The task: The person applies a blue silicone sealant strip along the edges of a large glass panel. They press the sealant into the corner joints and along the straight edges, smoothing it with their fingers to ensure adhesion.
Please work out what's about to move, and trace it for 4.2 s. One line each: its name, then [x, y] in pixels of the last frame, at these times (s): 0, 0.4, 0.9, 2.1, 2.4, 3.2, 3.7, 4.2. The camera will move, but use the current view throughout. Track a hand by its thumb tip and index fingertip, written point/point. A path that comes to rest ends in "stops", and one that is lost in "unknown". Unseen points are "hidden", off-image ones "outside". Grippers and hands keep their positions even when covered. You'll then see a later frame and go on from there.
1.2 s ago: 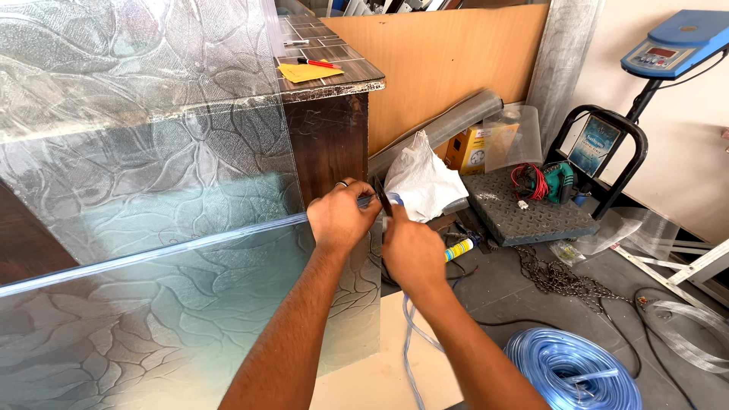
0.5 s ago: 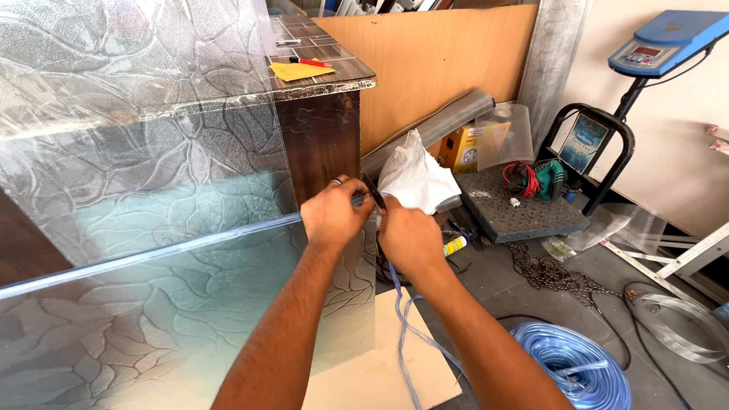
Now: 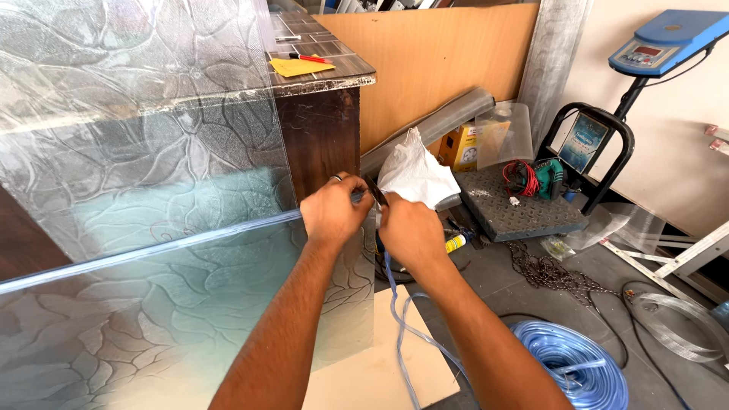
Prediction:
dark metal knife: [377, 194] [378, 194] [378, 197] [380, 194] [381, 194] [403, 166] [382, 178] [384, 189]
right hand: [384, 208]/[391, 207] [382, 204]/[388, 195] [382, 213]/[389, 209] [384, 209]/[389, 207] [386, 207]/[390, 207] [408, 191]/[403, 177] [384, 196]/[389, 201] [389, 200]/[392, 195]

